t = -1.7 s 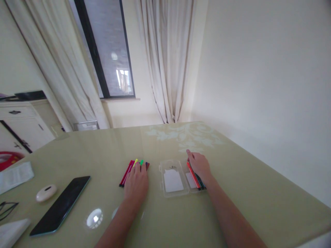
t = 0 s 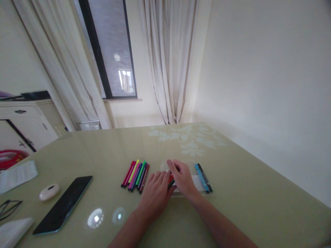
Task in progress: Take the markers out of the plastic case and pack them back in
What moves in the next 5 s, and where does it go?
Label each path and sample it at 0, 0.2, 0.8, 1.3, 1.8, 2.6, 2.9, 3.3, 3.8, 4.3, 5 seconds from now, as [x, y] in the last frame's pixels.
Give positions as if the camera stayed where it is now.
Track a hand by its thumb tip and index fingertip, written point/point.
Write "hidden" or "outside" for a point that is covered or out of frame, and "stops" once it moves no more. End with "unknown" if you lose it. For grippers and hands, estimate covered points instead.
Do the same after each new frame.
clear plastic marker case: [186, 180] [186, 180] [186, 180] [186, 180] [181, 177] stops
dark green marker: [172, 183] [170, 173] [151, 170] [150, 169] [147, 174] stops
orange marker: [171, 179] [169, 169] [149, 168] [148, 167] [142, 169] stops
light blue marker: [202, 178] [202, 178] [202, 178] [202, 178] [202, 178] [199, 184] [199, 182] [198, 172] [178, 170] [168, 167] [124, 162]
black marker: [205, 178] [205, 178] [205, 178] [205, 178] [205, 178] [203, 186] [202, 184] [203, 178] [181, 175] [169, 171] [134, 173]
red marker: [127, 174] [127, 174] [127, 174] [127, 174] [127, 174] [127, 174] [127, 174] [127, 174] [122, 173] stops
crimson pink marker: [130, 174] [130, 174] [130, 174] [130, 174] [130, 174] [130, 174] [130, 174] [130, 174] [124, 173] stops
left hand: [175, 186]/[173, 175] [163, 177]/[166, 166] [148, 174]/[147, 167] [147, 172]/[145, 164] [173, 193]/[174, 181] [174, 195]/[174, 185] [175, 195]/[175, 185] [153, 176]/[156, 170] [147, 172]/[149, 163] [161, 175]/[162, 165] [138, 166]/[129, 163]
right hand: [168, 160]/[174, 172] [176, 154]/[174, 165] [193, 156]/[197, 165] [194, 157]/[197, 164] [193, 153]/[193, 163] [186, 156]/[189, 163] [185, 152]/[191, 162] [195, 145]/[202, 158] [186, 148]/[188, 162] [171, 157]/[170, 167] [172, 168]/[173, 165]

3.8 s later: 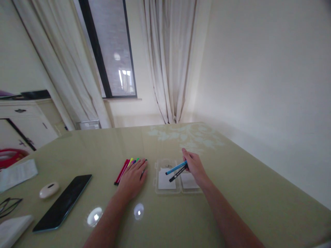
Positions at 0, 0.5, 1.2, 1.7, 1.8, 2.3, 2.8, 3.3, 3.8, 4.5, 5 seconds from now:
dark green marker: [144, 172] [144, 172] [144, 172] [144, 172] [143, 166] [152, 159] [163, 161] [162, 163] [164, 163] [171, 170] [166, 175]
light blue marker: [176, 168] [166, 166] [123, 161] [115, 170] stops
black marker: [178, 174] [168, 170] [135, 172] [116, 173] stops
left hand: [146, 171]/[149, 162] [160, 174]/[161, 164] [137, 165]/[128, 162] [143, 169]/[140, 162] [143, 169]/[141, 164] [149, 165]/[149, 167] [159, 170]/[159, 167] [157, 171]/[159, 171] [162, 172]/[163, 169] [169, 193]/[167, 176] [169, 194]/[170, 179]
right hand: [184, 147]/[187, 161] [170, 156]/[169, 166] [171, 167]/[172, 164] [177, 168]/[173, 164] [177, 168]/[173, 165] [171, 165]/[169, 163] [171, 156]/[169, 157] [170, 158]/[166, 155] [169, 158]/[166, 156] [170, 162]/[169, 161] [166, 168]/[166, 167]

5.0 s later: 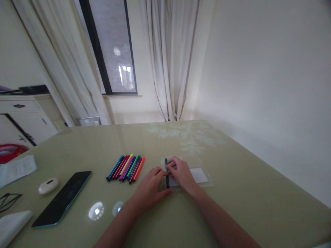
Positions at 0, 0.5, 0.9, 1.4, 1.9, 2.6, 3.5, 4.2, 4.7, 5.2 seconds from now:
orange marker: [139, 169] [139, 169] [139, 169] [148, 163] [162, 167] [163, 165] [170, 174] stops
maroon marker: [136, 171] [136, 171] [136, 171] [136, 171] [136, 171] [136, 171] [136, 171] [141, 163] [166, 164] [174, 171]
left hand: [169, 191]/[170, 176] [169, 192]/[170, 179] [166, 180]/[166, 176] [146, 165]/[143, 170] [161, 168]/[157, 169] [159, 169]/[159, 170] [170, 192]/[172, 179] [138, 167]/[135, 167] [164, 171]/[164, 172] [172, 191]/[173, 180]
right hand: [166, 166]/[166, 164] [167, 168]/[164, 169] [167, 170]/[164, 169] [168, 162]/[165, 163] [164, 160]/[162, 163] [165, 160]/[162, 161] [168, 167]/[168, 169] [168, 165]/[167, 168] [167, 157]/[165, 161] [172, 161]/[171, 162]

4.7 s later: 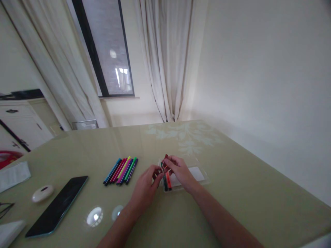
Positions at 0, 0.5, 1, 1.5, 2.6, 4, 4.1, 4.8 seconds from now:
maroon marker: [162, 165] [171, 173] [170, 174] [165, 170] stops
dark purple marker: [132, 171] [132, 171] [132, 171] [132, 171] [159, 163] [171, 174] stops
bright green marker: [130, 169] [130, 169] [130, 169] [130, 169] [130, 169] [130, 169] [130, 169] [138, 164]
left hand: [163, 173]/[162, 174] [171, 192]/[172, 181] [171, 192]/[175, 180] [157, 172]/[158, 170] [157, 167]/[157, 167] [173, 190]/[177, 179] [169, 183]/[171, 175] [134, 169]/[132, 161]
right hand: [165, 158]/[164, 163] [170, 162]/[169, 163] [170, 168]/[169, 170] [169, 167]/[168, 169] [163, 162]/[162, 166] [173, 167]/[172, 167] stops

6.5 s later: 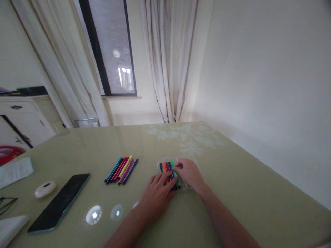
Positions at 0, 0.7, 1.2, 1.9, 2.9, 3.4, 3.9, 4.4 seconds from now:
clear plastic marker case: [181, 174] [181, 174] [181, 174] [181, 174] [179, 174] [169, 175] [166, 176] [166, 176]
dark blue marker: [131, 172] [131, 172] [139, 164] [167, 163] [178, 174] [165, 177] stops
magenta marker: [126, 172] [126, 172] [126, 172] [126, 172] [126, 172] [126, 172] [138, 160] [162, 164]
left hand: [173, 191]/[178, 179] [174, 190]/[179, 179] [135, 167]/[133, 166] [163, 171]/[166, 172] [177, 194]/[179, 181] [152, 169]/[153, 170] [134, 164]/[134, 167] [159, 169]/[160, 168]
right hand: [174, 168]/[175, 169] [173, 167]/[172, 168] [173, 162]/[172, 162] [168, 158]/[168, 162] [175, 165]/[176, 167] [167, 169]/[166, 169] [164, 169]/[163, 169] [167, 159]/[165, 162]

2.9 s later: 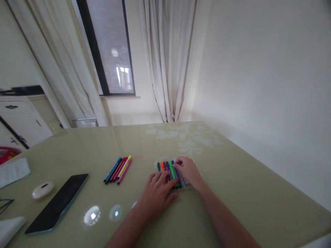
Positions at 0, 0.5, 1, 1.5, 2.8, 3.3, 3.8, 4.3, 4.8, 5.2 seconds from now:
clear plastic marker case: [178, 174] [168, 174] [165, 175] stops
dark blue marker: [177, 173] [164, 176] stops
magenta marker: [125, 171] [125, 171] [137, 160] [162, 164] [169, 173] stops
yellow marker: [125, 167] [125, 167] [125, 167] [125, 167] [125, 167] [125, 167] [129, 161] [158, 158] [163, 164] [176, 165]
left hand: [176, 193]/[179, 180] [152, 169]/[152, 170] [133, 164]/[133, 166] [159, 169]/[159, 167] [169, 189]/[172, 176] [164, 177]/[166, 172] [124, 167]/[122, 167] [152, 164]/[150, 166] [160, 170]/[160, 170] [171, 190]/[171, 174]
right hand: [174, 165]/[175, 167] [167, 169]/[165, 169] [164, 168]/[162, 169] [166, 158]/[164, 161] [168, 167]/[166, 166] [166, 167]/[166, 171] [165, 166]/[171, 177] [165, 160]/[164, 166] [166, 159]/[163, 158] [174, 156]/[171, 159]

